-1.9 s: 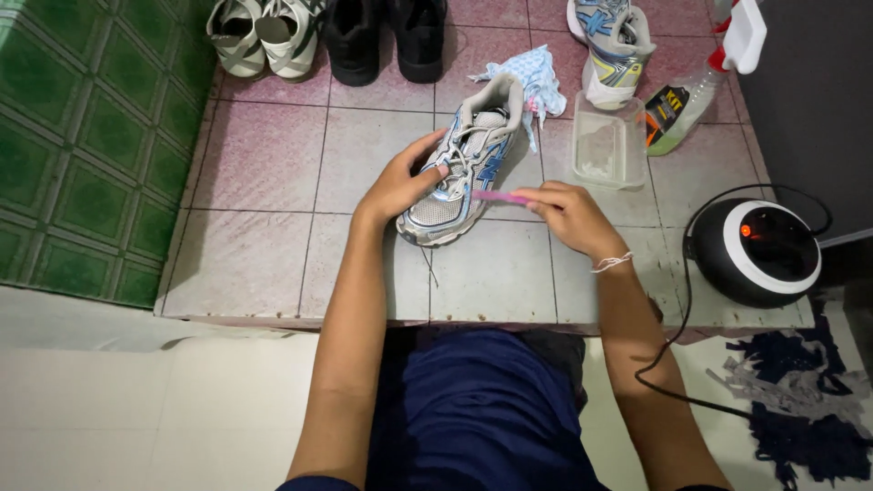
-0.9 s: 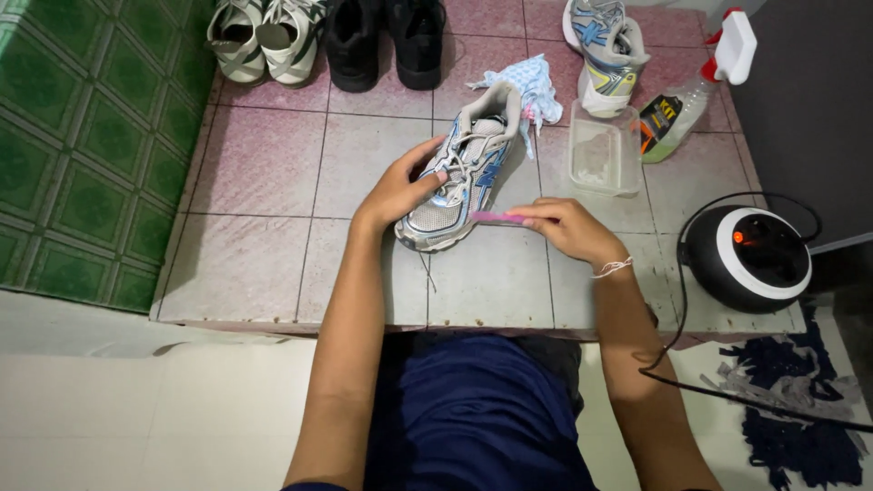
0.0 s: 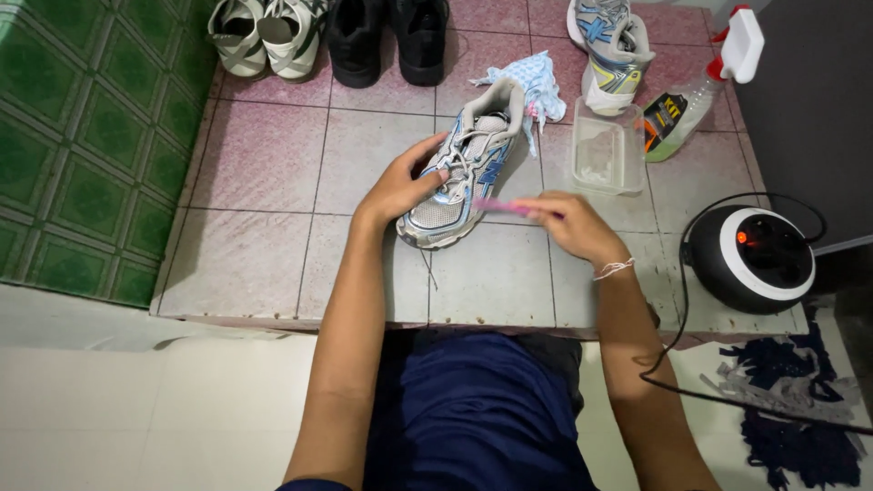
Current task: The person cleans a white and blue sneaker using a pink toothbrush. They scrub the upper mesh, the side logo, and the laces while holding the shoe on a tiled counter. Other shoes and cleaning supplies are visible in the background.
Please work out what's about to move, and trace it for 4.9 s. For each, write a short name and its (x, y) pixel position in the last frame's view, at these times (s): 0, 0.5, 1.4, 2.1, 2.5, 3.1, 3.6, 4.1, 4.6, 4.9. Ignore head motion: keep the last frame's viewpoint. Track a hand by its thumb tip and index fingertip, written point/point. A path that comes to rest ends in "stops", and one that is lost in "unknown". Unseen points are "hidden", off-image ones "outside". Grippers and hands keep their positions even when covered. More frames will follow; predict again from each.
pink toothbrush: (511, 207) (512, 213) (613, 173) (477, 212) (474, 232) (478, 219) (487, 216) (497, 215) (501, 196) (515, 166)
right hand: (531, 212)/(512, 199) (527, 217)/(512, 204) (614, 196)/(617, 167) (505, 237)/(484, 215) (498, 250)/(477, 232) (504, 243)/(484, 224) (512, 240)/(493, 219) (514, 236)/(499, 212) (517, 220)/(503, 193) (522, 188)/(513, 161)

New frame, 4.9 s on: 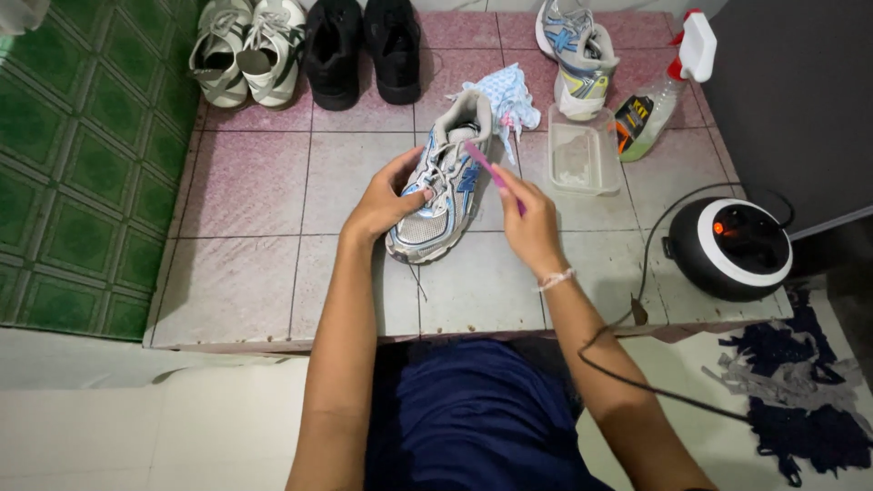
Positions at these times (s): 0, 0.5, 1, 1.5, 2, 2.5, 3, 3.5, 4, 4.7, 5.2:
white and blue sneaker: (445, 177) (450, 177) (438, 171) (434, 188) (433, 188) (433, 188) (432, 185) (436, 196) (443, 208) (440, 200) (440, 201)
pink toothbrush: (494, 175) (480, 184) (488, 173) (487, 185) (478, 194) (487, 185) (496, 180) (484, 190) (479, 202) (478, 201) (482, 194)
left hand: (432, 198)/(421, 145) (435, 198)/(429, 144) (415, 168)/(421, 143) (400, 185)/(415, 173) (402, 181)/(410, 166) (402, 181)/(408, 165) (401, 176)/(406, 159) (412, 186)/(412, 162) (427, 200)/(424, 167) (414, 190)/(416, 165) (413, 191)/(418, 165)
right hand: (502, 195)/(491, 170) (495, 201)/(482, 181) (499, 189)/(487, 166) (498, 201)/(484, 184) (492, 210)/(478, 191) (498, 201)/(488, 179) (507, 199)/(494, 174) (498, 206)/(485, 185) (498, 218)/(478, 202) (495, 218)/(480, 202) (502, 214)/(484, 198)

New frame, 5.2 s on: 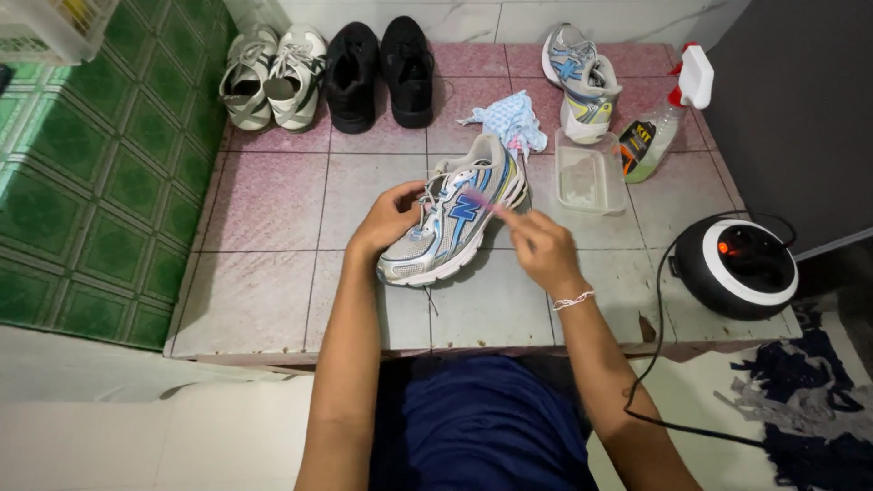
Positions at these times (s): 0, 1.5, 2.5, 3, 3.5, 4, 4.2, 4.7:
white and blue sneaker: (454, 215) (458, 216) (468, 235) (473, 234) (466, 225) stops
pink toothbrush: (495, 209) (494, 209) (487, 263) (611, 185) (514, 235) (490, 247) (504, 220) (492, 239)
left hand: (428, 206)/(433, 182) (440, 210)/(435, 180) (452, 247)/(461, 190) (452, 251)/(467, 174) (441, 240)/(437, 165) (437, 240)/(446, 172) stops
right hand: (515, 228)/(497, 212) (517, 230)/(500, 214) (510, 276)/(492, 261) (624, 218)/(615, 189) (528, 255)/(517, 235) (505, 262)/(488, 245) (520, 239)/(505, 215) (517, 260)/(497, 239)

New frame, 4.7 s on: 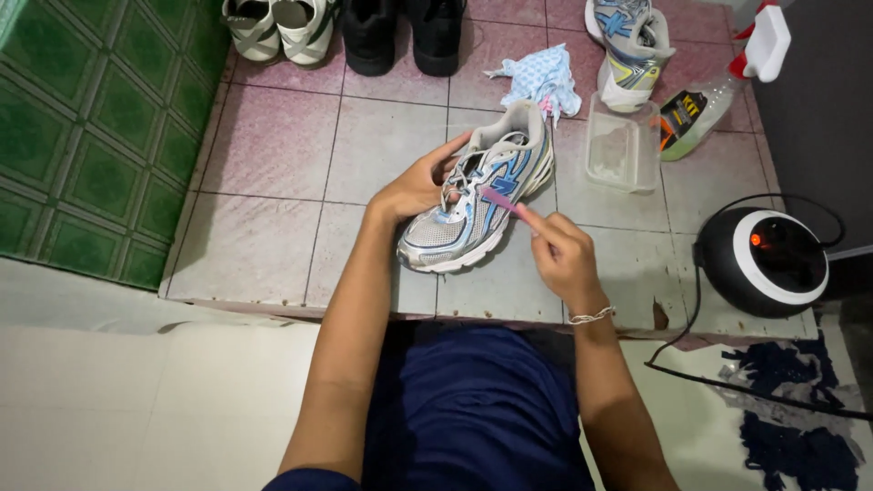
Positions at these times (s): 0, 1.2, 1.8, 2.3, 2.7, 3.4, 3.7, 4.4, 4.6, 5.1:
pink toothbrush: (514, 207) (511, 209) (524, 198) (521, 202) (520, 220) (509, 244) (521, 222) (531, 215) (544, 202) (527, 206)
right hand: (538, 232)/(520, 208) (537, 234)/(516, 221) (541, 224)/(525, 208) (535, 228)/(523, 206) (531, 244)/(516, 225) (520, 257)/(501, 241) (531, 237)/(517, 220) (538, 231)/(529, 211) (552, 224)/(545, 201) (538, 227)/(527, 205)

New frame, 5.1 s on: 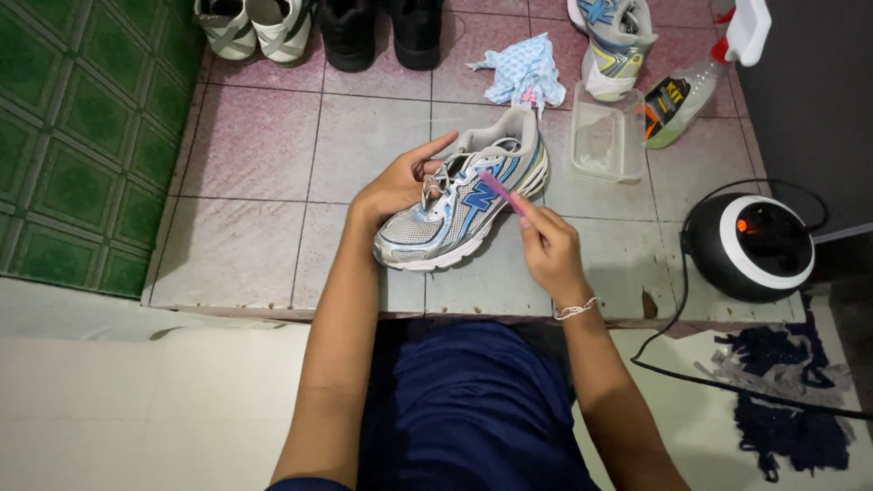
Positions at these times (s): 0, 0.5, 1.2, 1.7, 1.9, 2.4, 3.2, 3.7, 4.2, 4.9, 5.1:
pink toothbrush: (510, 199) (516, 200) (511, 209) (530, 197) (534, 191) (512, 206) (526, 197) (544, 182) (514, 204) (499, 215) (503, 213)
left hand: (438, 198)/(454, 134) (437, 196)/(454, 132) (439, 198)/(455, 136) (436, 195)/(453, 134) (437, 194)/(454, 134) (435, 193)/(452, 133) (435, 194)/(451, 134) (424, 184)/(440, 124) stops
right hand: (523, 220)/(510, 198) (529, 222)/(517, 202) (523, 230)/(514, 224) (539, 219)/(532, 197) (550, 208)/(544, 180) (524, 226)/(511, 205) (537, 216)/(527, 192) (553, 207)/(548, 180) (525, 225)/(516, 205) (510, 230)/(497, 211) (504, 228)/(491, 210)

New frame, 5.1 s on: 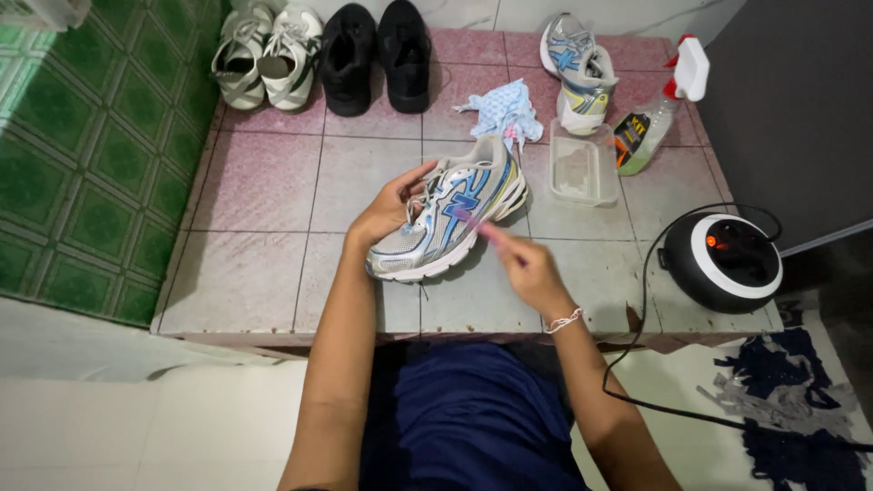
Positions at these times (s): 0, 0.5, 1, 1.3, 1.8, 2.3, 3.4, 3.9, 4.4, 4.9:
pink toothbrush: (490, 232) (492, 223) (494, 219) (497, 223) (504, 216) (496, 223) (527, 198) (519, 170) (521, 186) (509, 186)
left hand: (418, 208)/(432, 158) (416, 208)/(430, 157) (417, 209)/(430, 161) (418, 210)/(432, 161) (419, 212)/(433, 161) (419, 213)/(432, 161) (418, 210)/(431, 160) (431, 197)/(431, 162) stops
right hand: (491, 245)/(479, 229) (503, 243)/(493, 223) (506, 238)/(495, 217) (509, 243)/(499, 225) (516, 236)/(506, 214) (511, 240)/(499, 222) (528, 222)/(524, 198) (528, 190)/(523, 167) (527, 205)/(520, 183) (522, 207)/(514, 186)

